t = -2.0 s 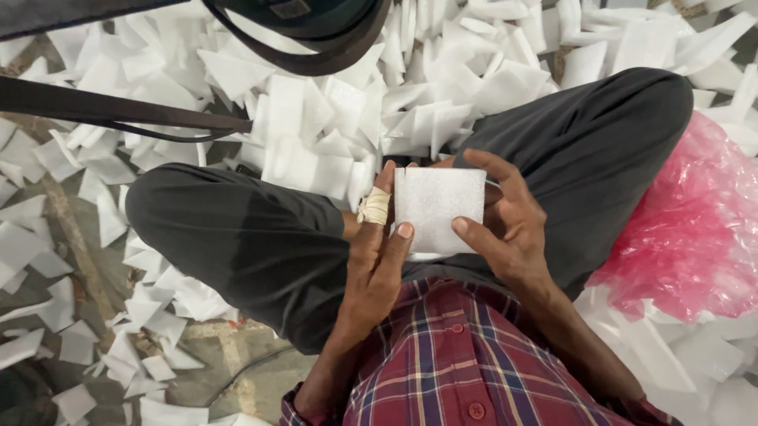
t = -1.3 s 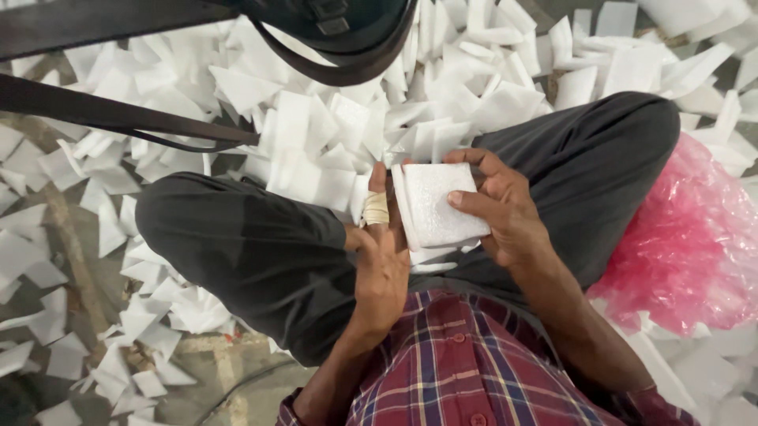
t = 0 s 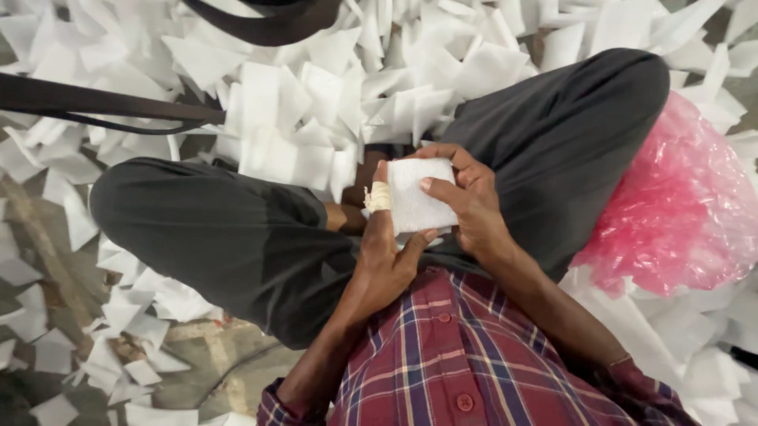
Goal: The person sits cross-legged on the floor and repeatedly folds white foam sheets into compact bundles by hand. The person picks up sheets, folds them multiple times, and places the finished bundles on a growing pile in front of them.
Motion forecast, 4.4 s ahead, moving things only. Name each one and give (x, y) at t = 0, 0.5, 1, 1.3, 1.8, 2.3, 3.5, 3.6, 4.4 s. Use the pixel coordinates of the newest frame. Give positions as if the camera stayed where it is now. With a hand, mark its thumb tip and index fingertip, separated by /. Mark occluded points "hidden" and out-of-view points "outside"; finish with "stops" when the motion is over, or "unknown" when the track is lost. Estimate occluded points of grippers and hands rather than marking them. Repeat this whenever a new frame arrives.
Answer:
white folded foam piece: (422, 194) (426, 206) (425, 206) (419, 191) (393, 98) (380, 131) hidden hidden hidden
left hand: (430, 228)/(406, 197) (434, 241)/(409, 210) (431, 239)/(390, 188) (419, 225)/(393, 187) (383, 177)/(358, 142) (356, 199)/(333, 172) (379, 212)/(379, 207) (375, 211)/(376, 208) (396, 204)/(381, 174)
right hand: (424, 182)/(421, 157) (427, 194)/(424, 173) (426, 192)/(420, 171) (438, 175)/(430, 144) (425, 144)/(401, 127) (411, 180)/(413, 166) (530, 39)/outside (495, 92)/(489, 46) (433, 160)/(426, 154)

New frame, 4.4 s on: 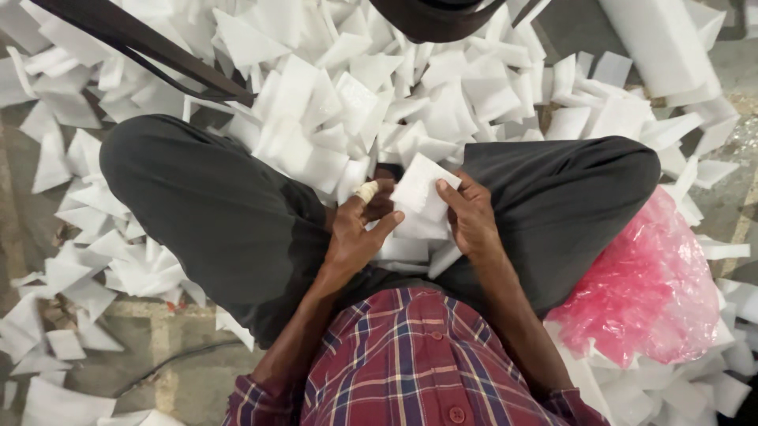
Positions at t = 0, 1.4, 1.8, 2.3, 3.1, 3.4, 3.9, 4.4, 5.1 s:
small white foam sheet: (424, 193) (416, 168) hidden hidden hidden hidden hidden hidden hidden
white folded foam piece: hidden (577, 125) (579, 118) (567, 111) (513, 209) (456, 227) (444, 229) (439, 221) (439, 221)
small white foam sheet: hidden hidden hidden (439, 88) (437, 169) (419, 214) (405, 229) hidden hidden
left hand: (401, 214)/(391, 182) (399, 184)/(390, 160) (486, 139)/(486, 101) (436, 138)/(449, 126) (420, 186)/(406, 183) (425, 234)/(417, 195) (410, 235)/(405, 199) (409, 221)/(402, 175) (404, 217)/(406, 174)
right hand: (441, 181)/(434, 174) (583, 135)/(628, 109) (588, 125)/(626, 101) (578, 115)/(610, 87) (527, 220)/(568, 192) (469, 231)/(501, 192) (455, 235)/(480, 186) (444, 233)/(476, 187) (440, 232)/(464, 183)

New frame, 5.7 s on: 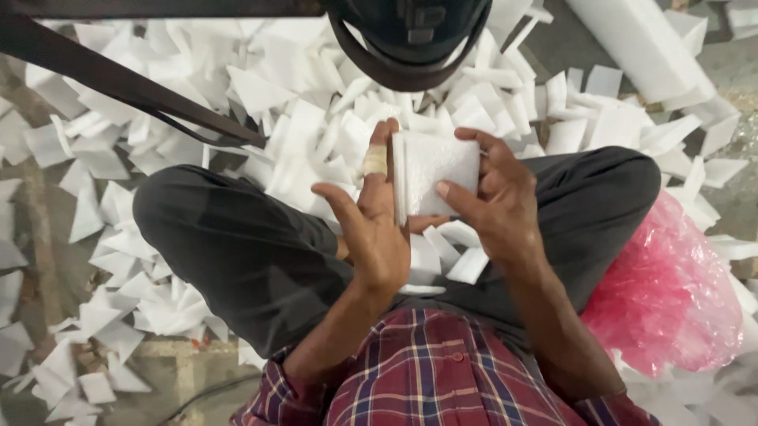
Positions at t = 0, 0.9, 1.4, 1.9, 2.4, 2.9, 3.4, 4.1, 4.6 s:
white folded foam piece: (437, 175) (416, 183) (492, 162) (477, 38) (488, 58) (479, 70) (492, 70) (497, 189) (458, 217)
left hand: (311, 192)/(386, 129) (386, 186)/(374, 154) (475, 155)/(476, 137) outside (470, 48)/(466, 52) (462, 58)/(457, 63) (479, 68)/(475, 70) (471, 207)/(472, 158) (429, 242)/(422, 211)
right hand: (441, 188)/(457, 133) (412, 199)/(424, 156) (511, 152)/(526, 126) (474, 282)/(480, 275) (458, 293)/(453, 253) (452, 228)/(461, 215) (396, 255)/(391, 261) (556, 264)/(559, 252) (469, 235)/(486, 186)

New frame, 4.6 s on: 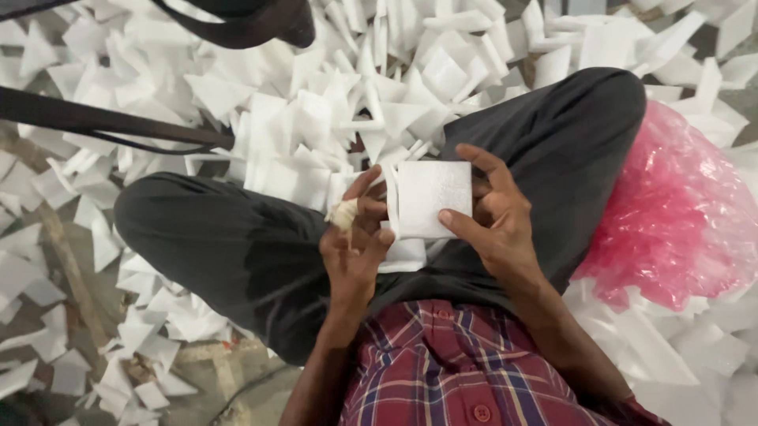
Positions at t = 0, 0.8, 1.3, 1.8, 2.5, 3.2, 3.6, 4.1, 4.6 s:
white folded foam piece: (431, 200) (410, 208) (408, 206) (420, 182) (372, 106) (410, 212) (407, 209) (384, 186) (339, 122)
left hand: (395, 233)/(383, 202) (381, 218)/(369, 180) (378, 224)/(357, 178) (303, 234)/(354, 162) (312, 95)/(338, 75) (419, 239)/(380, 188) (416, 242)/(371, 188) (392, 230)/(342, 183) (341, 191)/(296, 154)
right hand: (444, 217)/(455, 162) (414, 206)/(412, 173) (409, 202)/(405, 171) (416, 172)/(406, 144) (362, 73)/(352, 43) (401, 203)/(394, 183) (406, 198)/(397, 173) (399, 186)/(394, 160) (385, 152)/(358, 142)

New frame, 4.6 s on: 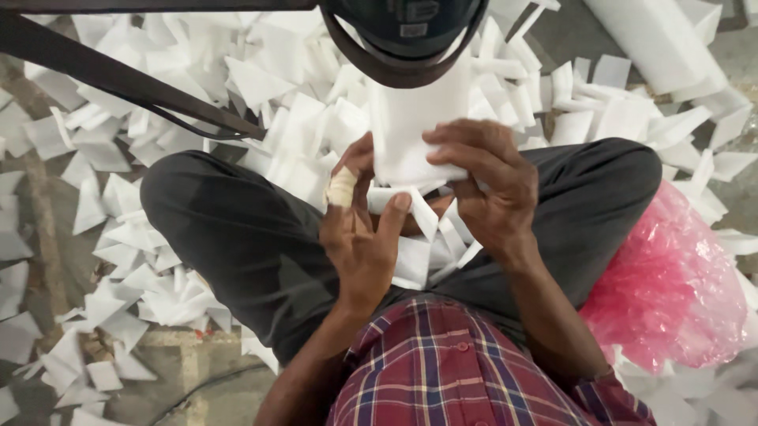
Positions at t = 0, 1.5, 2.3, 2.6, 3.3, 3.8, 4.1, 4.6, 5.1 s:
white folded foam piece: hidden hidden (428, 175) (433, 178) (426, 181) (437, 161) (432, 120) (438, 148) (436, 156)
small white foam sheet: hidden hidden (399, 176) (401, 181) (397, 206) (377, 202) (386, 202) (391, 216) (389, 212)
left hand: (403, 197)/(370, 153) (375, 205)/(376, 197) (426, 192)/(402, 171) (417, 198)/(405, 177) (388, 186)/(374, 163) (393, 171)/(366, 134) (373, 133)/(353, 101) (410, 159)/(386, 120) (403, 169)/(379, 123)
right hand: (449, 169)/(436, 155) (479, 111)/(486, 91) (440, 217)/(444, 187) (433, 234)/(442, 199) (454, 217)/(435, 199) (460, 192)/(445, 182) (457, 152)/(451, 143) (460, 179)/(450, 168) (458, 171)/(461, 143)

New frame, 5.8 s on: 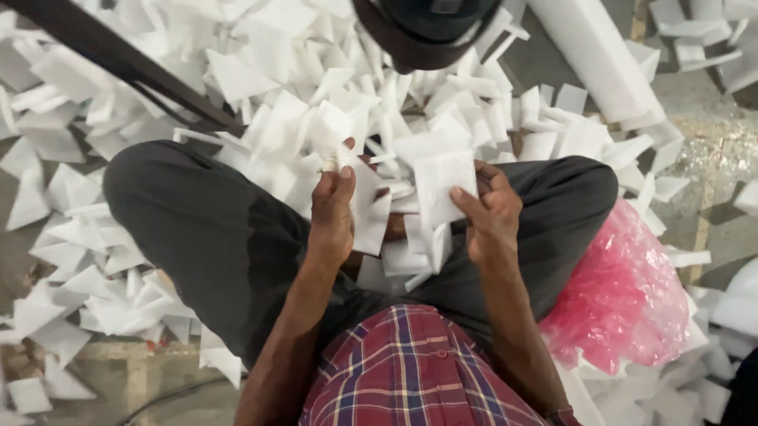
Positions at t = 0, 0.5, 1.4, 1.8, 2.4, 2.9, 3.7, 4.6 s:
white folded foam piece: (443, 181) (444, 210) (450, 230) (441, 227) (435, 219) (435, 210) (431, 101) (433, 210)
small white foam sheet: (367, 207) (391, 220) (415, 236) (405, 232) (398, 217) (400, 216) hidden hidden
left hand: (348, 171)/(354, 148) (385, 217)/(394, 187) (409, 251)/(411, 213) (410, 244)/(396, 236) (405, 234)/(392, 224) (404, 230)/(394, 183) (333, 78)/(390, 51) (392, 225)/(397, 181)
right hand: (454, 190)/(467, 160) (441, 231)/(475, 187) (457, 238)/(481, 197) (447, 239)/(473, 194) (437, 238)/(469, 193) (438, 225)/(468, 183) (439, 84)/(478, 28) (428, 222)/(451, 184)

